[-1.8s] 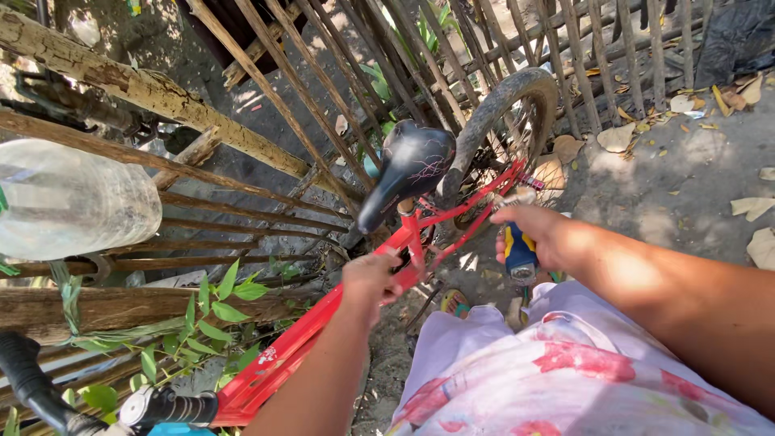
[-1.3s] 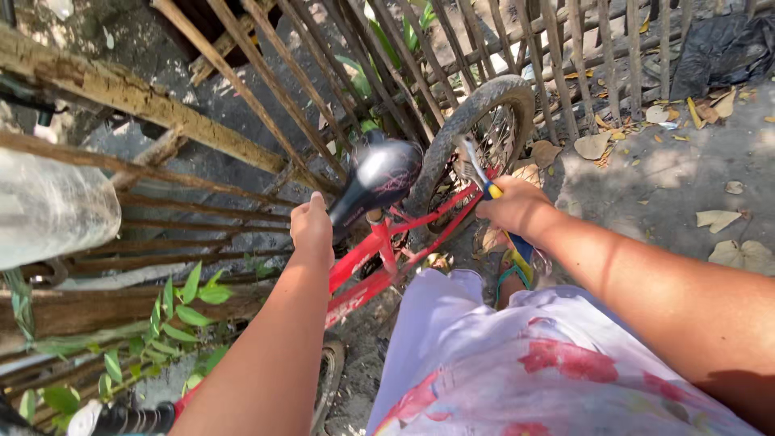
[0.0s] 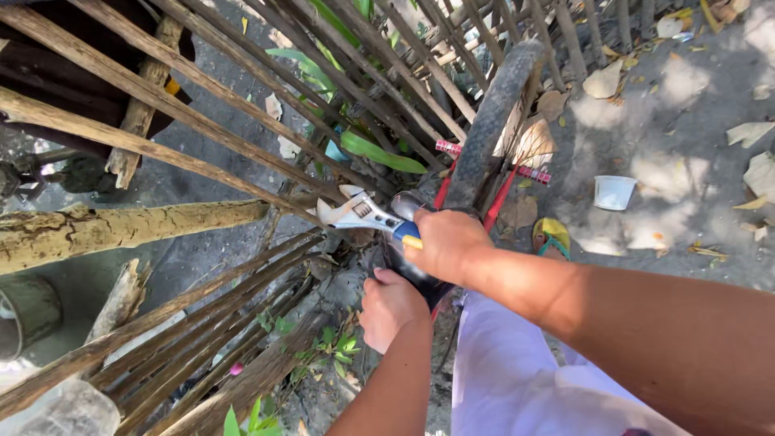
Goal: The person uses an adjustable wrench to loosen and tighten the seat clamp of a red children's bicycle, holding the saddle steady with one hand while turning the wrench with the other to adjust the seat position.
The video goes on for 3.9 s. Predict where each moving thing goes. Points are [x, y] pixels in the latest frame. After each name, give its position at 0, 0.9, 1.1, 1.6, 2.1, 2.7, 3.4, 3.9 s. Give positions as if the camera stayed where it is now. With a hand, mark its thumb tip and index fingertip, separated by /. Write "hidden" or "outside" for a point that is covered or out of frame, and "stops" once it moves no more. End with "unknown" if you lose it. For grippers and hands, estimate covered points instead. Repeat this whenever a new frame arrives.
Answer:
adjustable wrench with blue and yellow handle: [403, 229] [403, 217] [404, 209] [406, 195] [415, 205] [409, 189] [407, 212] [414, 210]
black bicycle saddle with pink pattern: [418, 257] [418, 252] [418, 249] [414, 237] [423, 239] [416, 229] [416, 220] [418, 214]
left hand: [377, 269]/[379, 289] [374, 267]/[380, 284] [376, 260]/[381, 275] [378, 260]/[370, 275] [388, 259]/[385, 276] [382, 246]/[375, 261] [379, 251]/[368, 266] [386, 249]/[376, 265]
right hand: [410, 248]/[423, 235] [406, 239]/[420, 227] [406, 230]/[420, 219] [407, 221]/[423, 215] [423, 225]/[438, 212] [411, 213]/[432, 200] [406, 237]/[432, 221] [415, 235]/[437, 219]

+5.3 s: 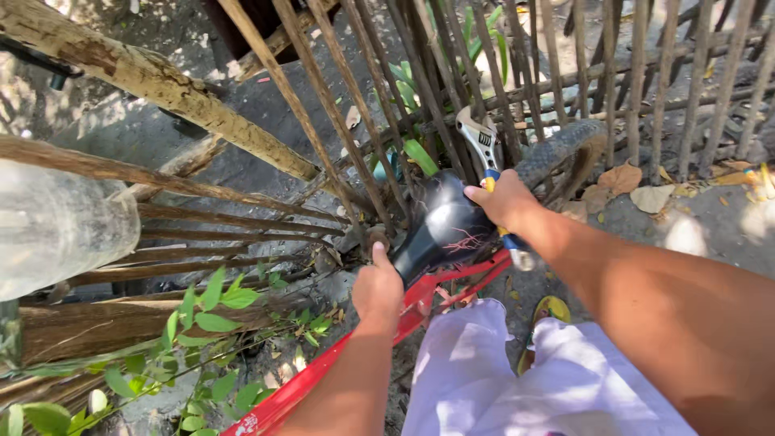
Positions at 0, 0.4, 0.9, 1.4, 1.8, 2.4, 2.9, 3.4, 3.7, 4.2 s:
adjustable wrench with blue and yellow handle: [493, 182] [490, 181] [490, 187] [466, 206] [530, 267] [510, 327] [499, 304] [435, 330] [525, 311] [492, 307]
black bicycle saddle with pink pattern: [443, 226] [446, 226] [441, 223] [434, 229] [442, 213] [451, 205] stops
left hand: [378, 241]/[382, 276] [378, 244]/[380, 274] [382, 220]/[377, 240] [399, 232]/[388, 251] [391, 226]/[381, 247] [408, 217]/[390, 241] [410, 223]/[392, 247] stops
right hand: [462, 188]/[504, 178] [462, 188]/[499, 179] [467, 193]/[499, 191] [450, 220]/[480, 211] [512, 269]/[515, 276] [494, 315]/[498, 332] [468, 283]/[471, 303] [425, 307]/[420, 319] [502, 298]/[510, 318] [467, 290]/[470, 308]

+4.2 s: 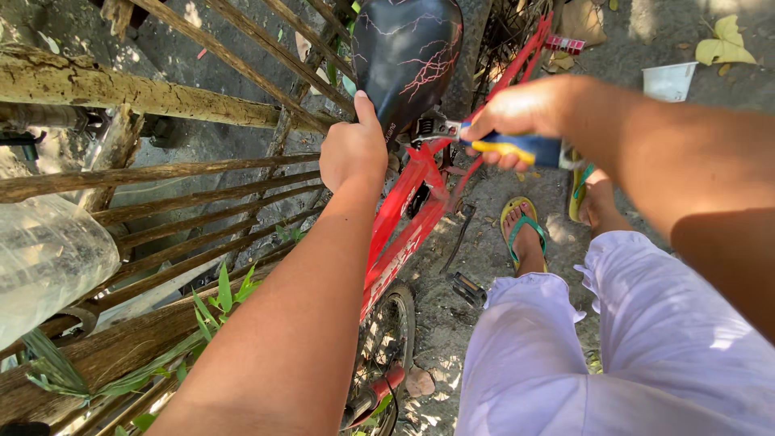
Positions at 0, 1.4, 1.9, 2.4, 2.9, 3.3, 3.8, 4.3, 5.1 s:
adjustable wrench with blue and yellow handle: [494, 142] [478, 147] [427, 210] [551, 87] [499, 131] [436, 207] [549, 70] [495, 143] [558, 101]
right hand: [460, 137]/[471, 155] [447, 141]/[457, 164] [414, 183]/[415, 196] [511, 92]/[521, 108] [463, 130]/[475, 147] [420, 182]/[420, 198] [522, 79]/[542, 90] [464, 141]/[488, 155] [531, 129]/[551, 124]

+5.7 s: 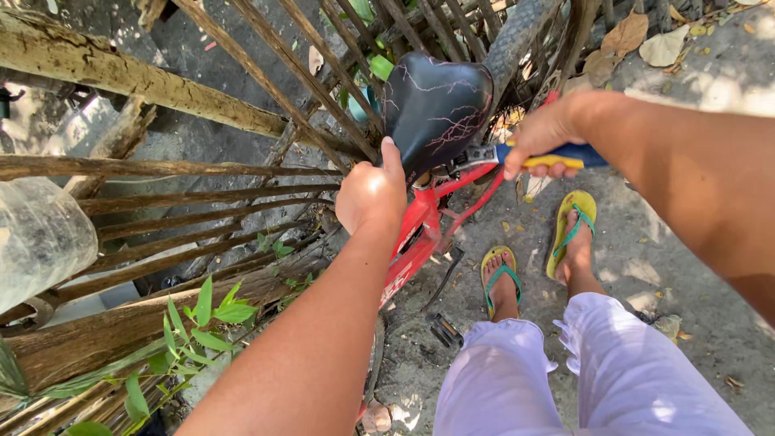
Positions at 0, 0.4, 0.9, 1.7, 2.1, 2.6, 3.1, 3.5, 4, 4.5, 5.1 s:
adjustable wrench with blue and yellow handle: [530, 155] [523, 167] [476, 226] [558, 171] [516, 160] [446, 247] [530, 219] [523, 171] [442, 250] [528, 222] [507, 184]
right hand: [503, 179]/[529, 170] [512, 189]/[532, 186] [453, 228]/[466, 238] [532, 190]/[566, 191] [493, 181]/[521, 176] [422, 237]/[436, 253] [504, 238]/[526, 241] [509, 196]/[528, 190] [412, 250]/[419, 250] [502, 239]/[523, 241] [483, 209]/[504, 204]

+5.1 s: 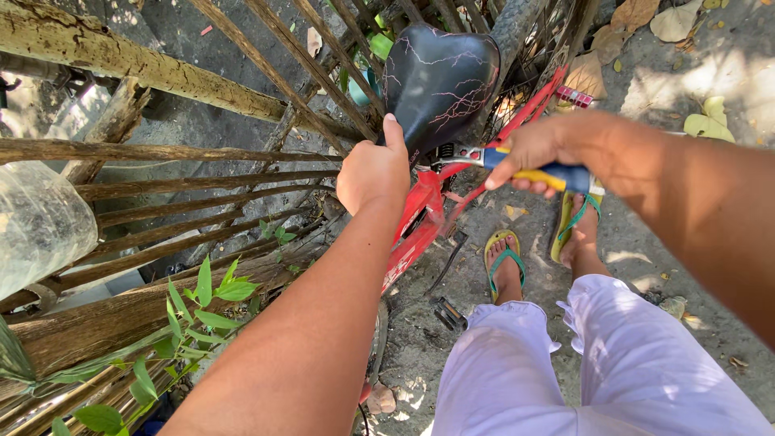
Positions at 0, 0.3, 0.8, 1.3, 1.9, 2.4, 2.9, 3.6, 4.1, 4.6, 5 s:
adjustable wrench with blue and yellow handle: [511, 163] [457, 231] [527, 203] [520, 152] [473, 214] [463, 234] [540, 146] [461, 231] [493, 221] [530, 107] [489, 210]
right hand: [486, 189]/[507, 184] [424, 235]/[432, 235] [506, 228]/[530, 223] [510, 183]/[535, 174] [448, 225]/[450, 233] [429, 216]/[444, 233] [508, 169]/[541, 165] [430, 221]/[437, 218] [465, 226]/[482, 230] [507, 147]/[536, 130] [446, 217]/[460, 209]

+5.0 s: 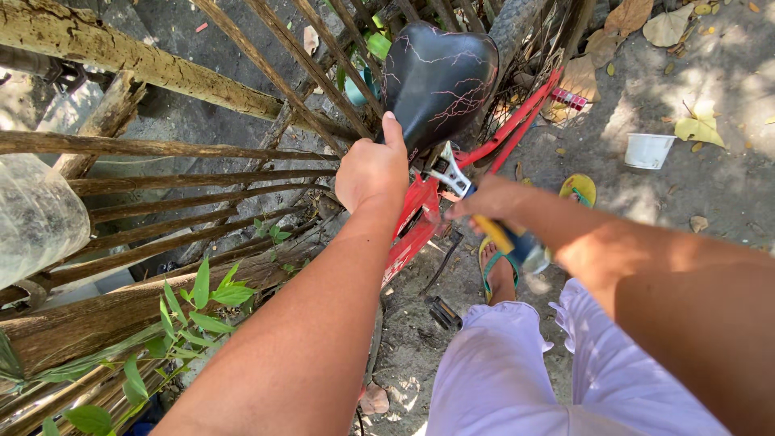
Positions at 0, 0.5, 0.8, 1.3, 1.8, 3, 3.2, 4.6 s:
adjustable wrench with blue and yellow handle: [482, 210] [462, 226] [538, 143] [496, 143] [421, 231] [517, 140] [521, 133] [496, 214]
right hand: [440, 216]/[454, 209] [429, 228]/[434, 217] [514, 174]/[535, 166] [482, 174]/[501, 162] [406, 226]/[405, 226] [513, 169]/[523, 154] [513, 163]/[523, 151] [469, 220]/[489, 227]

